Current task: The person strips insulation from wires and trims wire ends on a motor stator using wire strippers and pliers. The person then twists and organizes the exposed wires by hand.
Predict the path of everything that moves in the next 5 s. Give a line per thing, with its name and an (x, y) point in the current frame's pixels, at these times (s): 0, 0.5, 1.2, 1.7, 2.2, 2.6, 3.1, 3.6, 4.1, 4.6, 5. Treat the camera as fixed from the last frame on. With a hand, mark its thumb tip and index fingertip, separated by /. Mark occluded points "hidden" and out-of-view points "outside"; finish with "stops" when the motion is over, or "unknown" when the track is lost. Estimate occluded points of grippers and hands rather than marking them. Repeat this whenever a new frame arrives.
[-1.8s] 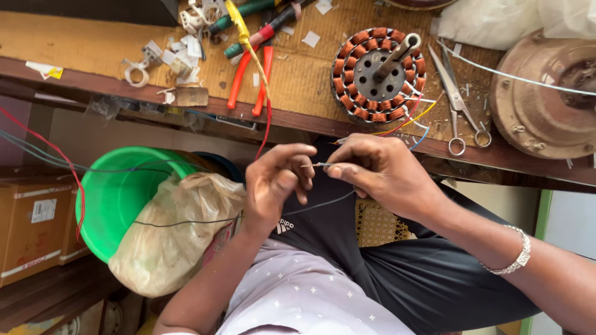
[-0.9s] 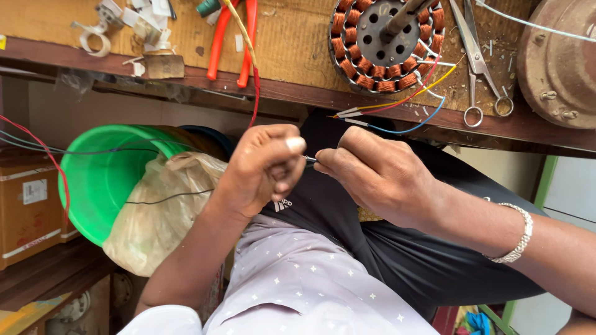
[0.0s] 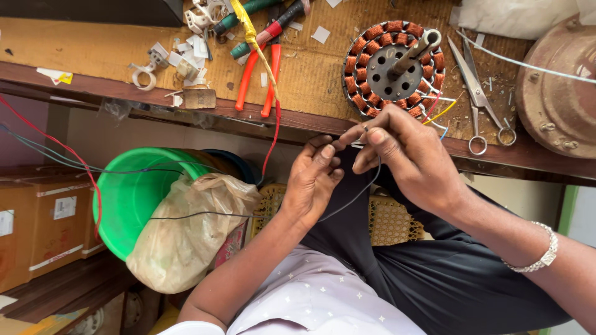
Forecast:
copper-wound motor stator with colored leads: (393, 72) (393, 72) (393, 72) (393, 72) (393, 72) (393, 72) (393, 72) (393, 72) (393, 76) (373, 73) (354, 65)
thin black wire: (331, 215) (330, 215) (328, 190) (337, 178) (315, 188) (315, 190) (319, 188) (303, 197) stops
left hand: (327, 146)/(329, 138) (330, 146)/(336, 140) (341, 148)/(337, 142) (341, 147)/(337, 143) (328, 131)/(336, 123) (355, 140)/(345, 136) (356, 150)/(353, 129) (335, 119)/(330, 112) (352, 74)/(322, 21) (335, 72)/(297, 4) (260, 29)/outside
right hand: (372, 131)/(369, 141) (363, 142)/(360, 139) (355, 157)/(350, 142) (354, 154)/(356, 137) (356, 146)/(362, 135) (365, 153)/(364, 140) (367, 148)/(366, 138) (410, 112)/(407, 83) (499, 37)/(440, 44) (467, 38)/(403, 65) (438, 53)/(427, 36)

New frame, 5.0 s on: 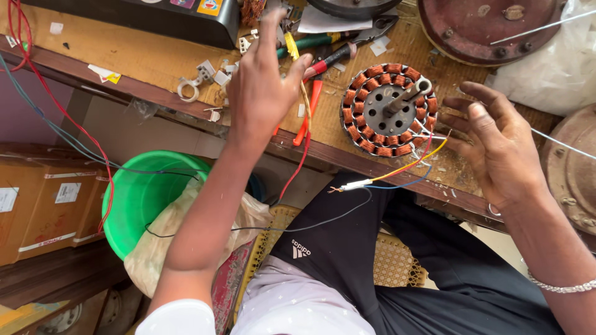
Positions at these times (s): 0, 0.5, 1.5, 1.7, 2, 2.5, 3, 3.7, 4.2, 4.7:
copper-wound motor stator with colored leads: (388, 110) (388, 110) (394, 96) (391, 93) (392, 98) (383, 101) (385, 102) (380, 102) (377, 106) (376, 106)
yellow-taped clamp tool with red cable: (292, 46) (293, 84) (520, 112) (473, 123) (489, 113) (490, 120) (485, 125) (491, 124) (477, 114) (504, 110)
left hand: (306, 57)/(279, 4) (308, 102)/(303, 61) (446, 151)/(426, 111) (429, 136)/(434, 112) (426, 128)/(442, 112) (444, 120)/(439, 109) (443, 125)/(443, 100) (440, 121)/(455, 95) (445, 125)/(439, 112) (446, 120)/(439, 110)
right hand: (473, 107)/(462, 87) (481, 149)/(459, 141) (529, 112)/(492, 89) (483, 127)/(452, 113) (500, 104)/(467, 104) (454, 127)/(442, 109) (446, 132)/(439, 127) (454, 127)/(446, 116) (448, 111)/(438, 114) (494, 111)/(477, 93)

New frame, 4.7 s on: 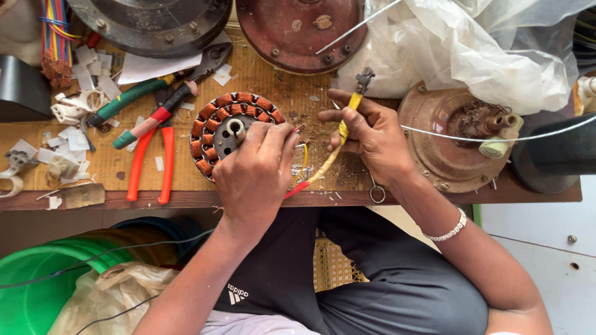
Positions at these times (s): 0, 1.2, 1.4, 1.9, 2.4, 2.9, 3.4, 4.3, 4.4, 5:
yellow-taped clamp tool with red cable: (353, 105) (323, 123) (321, 126) (318, 129) (318, 132) (317, 134) stops
right hand: (343, 110)/(330, 94) (327, 126)/(317, 124) (325, 130)/(317, 130) (322, 131)/(314, 133) (320, 131)/(311, 141) (321, 132)/(311, 142) (320, 133)/(312, 143) (320, 133)/(313, 144) stops

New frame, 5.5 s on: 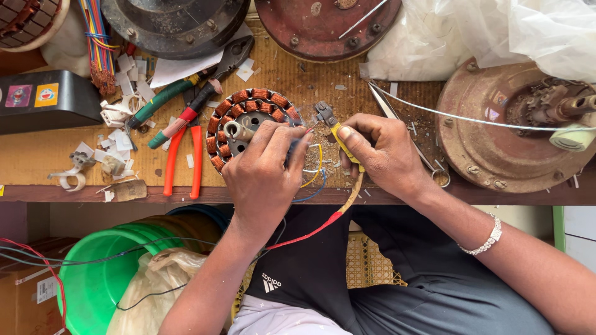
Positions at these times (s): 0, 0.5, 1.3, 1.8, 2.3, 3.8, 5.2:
yellow-taped clamp tool with red cable: (338, 131) (337, 133) (338, 132) (337, 132) (337, 133) (357, 112) (338, 139)
left hand: (309, 136)/(300, 133) (310, 136)/(300, 135) (308, 137)/(301, 133) (308, 138)/(299, 135) (308, 137)/(298, 136) (326, 170)/(298, 154) (311, 143)/(296, 156)
right hand: (341, 131)/(338, 146) (340, 132)/(338, 148) (340, 133)/(336, 148) (339, 132)/(333, 146) (340, 133)/(335, 148) (361, 113)/(346, 119) (337, 141)/(338, 153)

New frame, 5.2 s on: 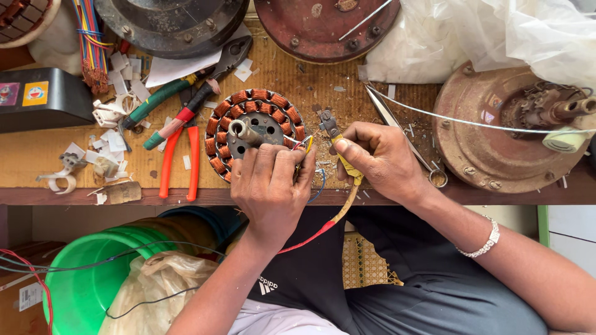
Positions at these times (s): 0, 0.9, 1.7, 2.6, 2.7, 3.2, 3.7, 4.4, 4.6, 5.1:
yellow-taped clamp tool with red cable: (338, 142) (336, 143) (336, 143) (336, 145) (335, 145) (336, 145) (335, 146) (336, 145) (336, 145) (362, 114)
left hand: (313, 146)/(298, 160) (313, 149)/(297, 162) (314, 150)/(298, 162) (312, 151)/(296, 164) (313, 151)/(295, 165) (311, 151)/(295, 164) (311, 151)/(294, 164) (311, 154)/(295, 164) (311, 153)/(296, 164) (329, 196)/(309, 190)
right hand: (338, 145)/(338, 156) (335, 144)/(333, 158) (335, 144)/(335, 158) (335, 146)/(336, 160) (335, 147)/(336, 161) (335, 147)/(335, 160) (335, 147)/(334, 159) (334, 148)/(336, 161) (337, 148)/(337, 162) (364, 115)/(351, 123)

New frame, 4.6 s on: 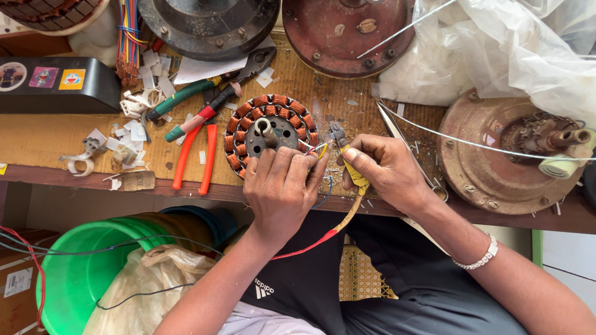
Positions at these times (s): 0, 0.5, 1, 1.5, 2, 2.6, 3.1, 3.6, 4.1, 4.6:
yellow-taped clamp tool with red cable: (346, 152) (373, 125) (379, 123) (383, 119) (363, 146) (361, 146) stops
left hand: (324, 156)/(310, 165) (337, 198)/(320, 190) (320, 185)/(323, 172) (334, 155)/(325, 151) (333, 152)/(328, 147) stops
right hand: (347, 154)/(346, 168) (376, 126)/(362, 132) (382, 121)/(366, 127) (389, 118)/(370, 122) (362, 145)/(359, 157) (360, 146)/(361, 163) stops

